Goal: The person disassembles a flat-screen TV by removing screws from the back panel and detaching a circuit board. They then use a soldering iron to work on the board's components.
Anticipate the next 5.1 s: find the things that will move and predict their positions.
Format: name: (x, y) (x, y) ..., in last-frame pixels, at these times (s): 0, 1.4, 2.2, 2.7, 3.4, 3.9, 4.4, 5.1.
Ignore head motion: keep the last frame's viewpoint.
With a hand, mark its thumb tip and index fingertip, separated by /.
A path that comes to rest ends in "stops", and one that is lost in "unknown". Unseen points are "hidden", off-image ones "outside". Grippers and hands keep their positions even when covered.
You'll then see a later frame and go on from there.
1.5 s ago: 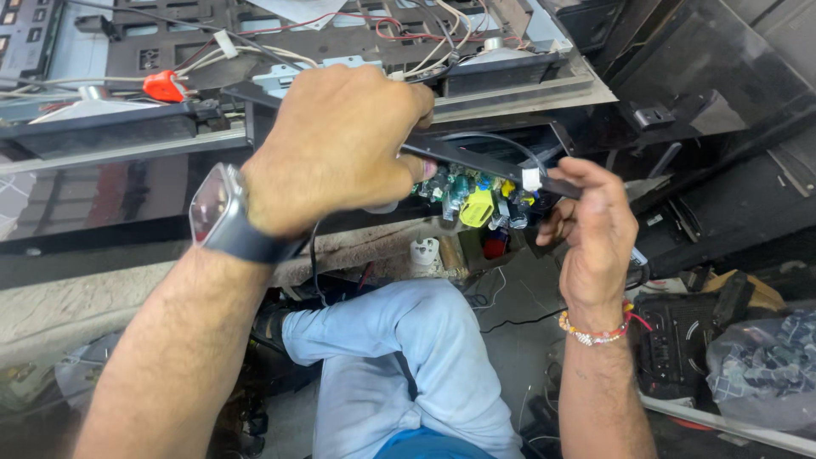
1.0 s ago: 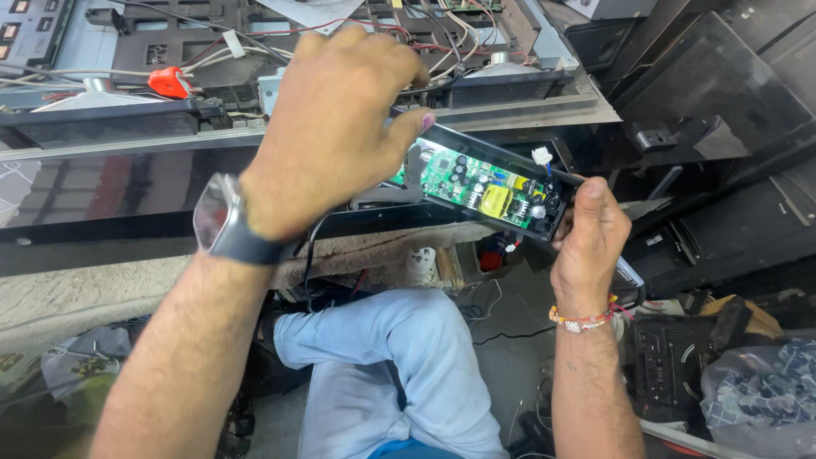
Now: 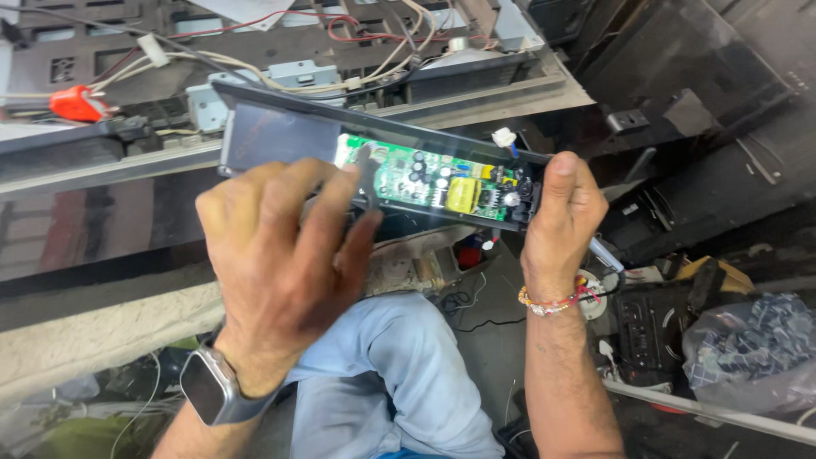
green circuit board: (431, 180) (460, 162) (250, 115) (240, 150) (275, 155) (356, 222) (400, 241) (357, 207)
black plastic cover tray: (383, 153) (363, 124) (422, 143) (391, 93) (357, 119) stops
left hand: (379, 219)/(359, 180) (478, 190)/(453, 127) (192, 142)/(144, 78) (222, 213)/(160, 134) (249, 229)/(194, 158) (334, 290)/(287, 225) (384, 351)/(345, 311) (346, 302)/(330, 272)
right hand: (569, 159)/(541, 190) (554, 169)/(530, 198) (565, 145)/(546, 163) (544, 66)/(559, 54) (591, 94)/(608, 76) (440, 252)/(391, 229) (435, 270)/(401, 249) (380, 298)/(384, 229)

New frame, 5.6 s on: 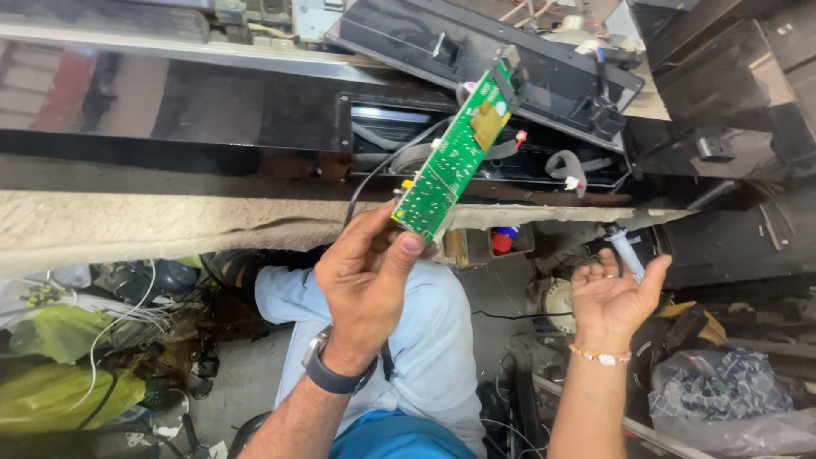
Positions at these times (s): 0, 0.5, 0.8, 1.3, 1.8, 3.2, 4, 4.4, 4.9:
green circuit board: (459, 150) (431, 148) (416, 193) (454, 146) (461, 144) (458, 144) (464, 150) (467, 152) (464, 147)
soldering iron with pale blue handle: (615, 233) (649, 289) (603, 312) (552, 247) (603, 274) (562, 274) (551, 250) (564, 214) (576, 182)
left hand: (417, 236)/(403, 194) (381, 208)/(374, 195) (392, 217)/(383, 202) (403, 217)/(394, 190) (407, 225)/(404, 193) (410, 221)/(410, 192) (413, 223)/(414, 192) (415, 222)/(411, 183) (411, 217)/(410, 181)
right hand: (667, 259)/(623, 247) (670, 308)/(670, 300) (636, 321)/(629, 316) (525, 233)/(532, 239) (649, 288)/(619, 286) (583, 296)/(591, 274) (584, 270)/(582, 245) (605, 229)/(594, 204) (632, 194)/(616, 170)

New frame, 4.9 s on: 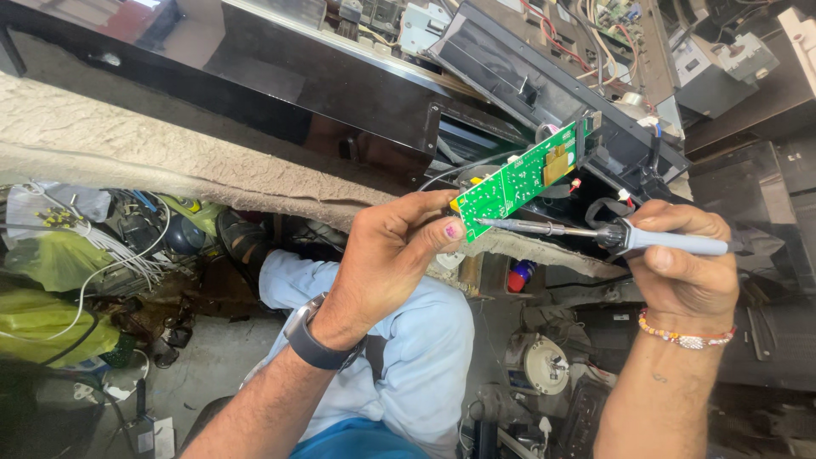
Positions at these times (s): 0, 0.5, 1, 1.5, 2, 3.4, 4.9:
green circuit board: (523, 179) (517, 178) (522, 171) (513, 168) (508, 170) (504, 168) (502, 175)
soldering iron with pale blue handle: (613, 236) (610, 235) (619, 226) (618, 223) (617, 226) (586, 276) (578, 330)
left hand: (458, 230)/(463, 198) (460, 233)/(459, 204) (471, 224)/(468, 199) (466, 223)/(461, 214) (462, 223)/(458, 215) (450, 225)/(450, 200) (463, 243)/(450, 230)
right hand: (658, 260)/(647, 235) (653, 257)/(645, 233) (662, 248)/(652, 224) (662, 243)/(649, 220) (659, 246)/(648, 221) (613, 307)/(619, 283) (595, 366)/(609, 341)

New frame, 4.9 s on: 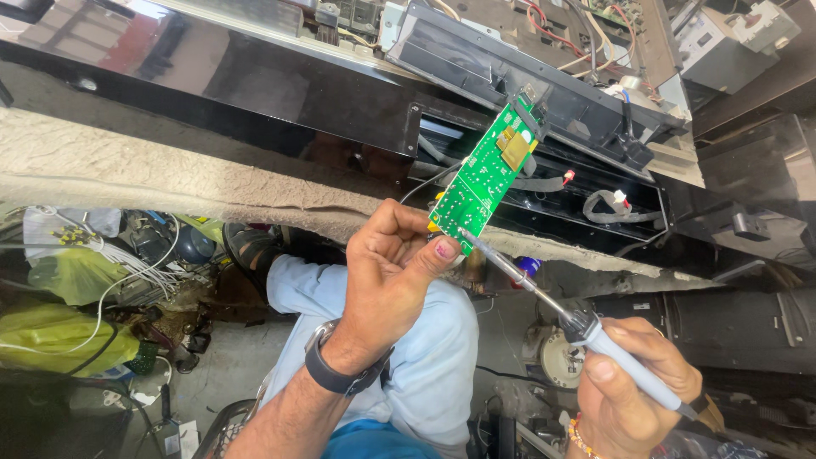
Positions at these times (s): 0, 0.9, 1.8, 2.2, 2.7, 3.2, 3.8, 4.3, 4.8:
green circuit board: (488, 172) (485, 170) (479, 159) (485, 162) (501, 175) (497, 180) (499, 180) (519, 178) (523, 174)
soldering iron with pale blue handle: (580, 326) (580, 328) (573, 316) (609, 318) (605, 330) (583, 337) (559, 327) (579, 303) (593, 325)
left hand: (451, 244)/(439, 231) (448, 245)/(433, 237) (441, 234)/(428, 230) (446, 236)/(433, 230) (451, 253)/(454, 210) (454, 260)/(455, 208) (457, 260)/(458, 211) (481, 259)/(476, 209) (492, 267)/(493, 212)
right hand: (599, 363)/(613, 337) (599, 363)/(614, 340) (599, 353)/(608, 328) (641, 355)/(640, 333) (638, 364)/(635, 342) (611, 370)/(610, 348) (581, 358)/(588, 336) (607, 332)/(603, 309) (623, 363)/(615, 333)

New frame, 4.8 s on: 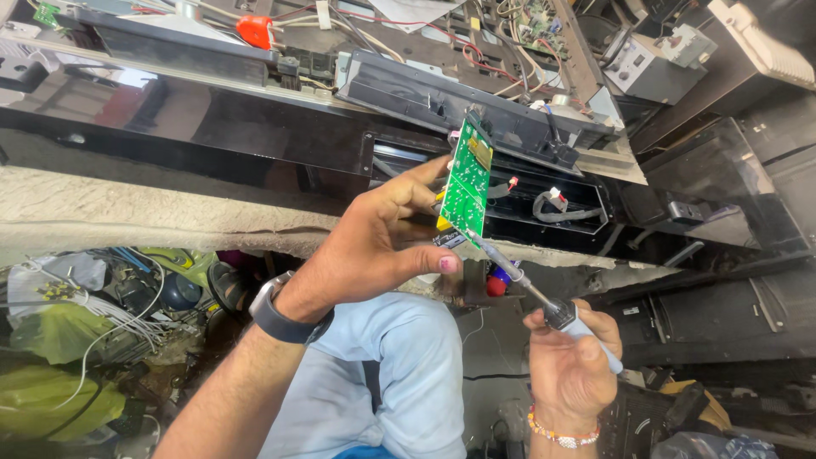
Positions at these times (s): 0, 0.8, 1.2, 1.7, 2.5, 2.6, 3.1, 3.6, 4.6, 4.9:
soldering iron with pale blue handle: (561, 315) (585, 360) (582, 358) (579, 357) (572, 383) (571, 389) (553, 403) (551, 405) (564, 401) (574, 400)
left hand: (453, 261)/(448, 213) (469, 280)/(457, 233) (470, 277)/(457, 234) (470, 275)/(459, 232) (468, 275)/(452, 244) (468, 276)/(451, 246) (473, 269)/(447, 248) stops
right hand: (592, 346)/(582, 320) (610, 390)/(597, 366) (613, 389)/(598, 363) (612, 387)/(602, 365) (614, 406)/(588, 407) (610, 413)/(588, 409) (583, 435)/(568, 417) (585, 439)/(567, 424) (603, 430)/(582, 419) (617, 433)/(595, 421)

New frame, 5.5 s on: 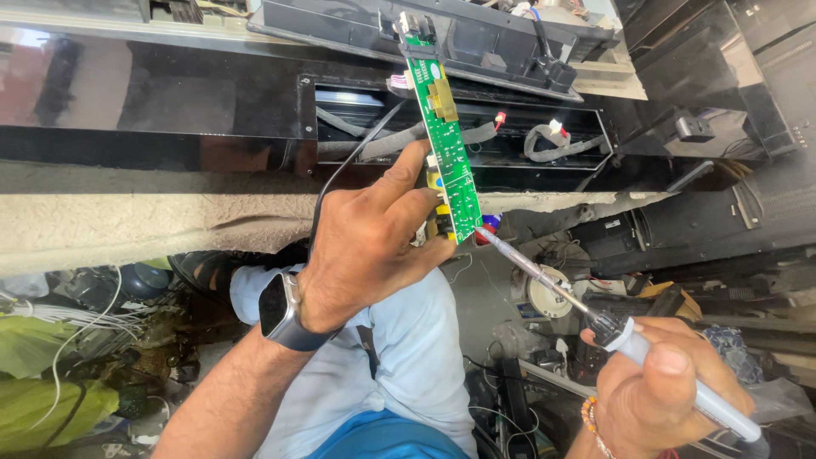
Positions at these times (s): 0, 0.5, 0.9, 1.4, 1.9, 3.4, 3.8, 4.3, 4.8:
soldering iron with pale blue handle: (609, 329) (621, 324) (606, 310) (568, 285) (559, 286) (559, 286) (559, 288) (561, 289) (574, 290)
left hand: (444, 239)/(433, 202) (442, 234)/(428, 212) (428, 234)/(421, 200) (407, 234)/(379, 186) (406, 230)/(387, 193) (397, 228)/(387, 201) (397, 229)/(388, 203) (398, 231)/(388, 201) (398, 231)/(387, 196)
right hand: (677, 354)/(631, 342) (700, 353)/(645, 343) (653, 335)/(637, 318) (591, 324)/(611, 300) (578, 324)/(603, 310) (582, 324)/(604, 311) (582, 326)/(606, 312) (585, 328)/(608, 317) (602, 326)/(623, 313)

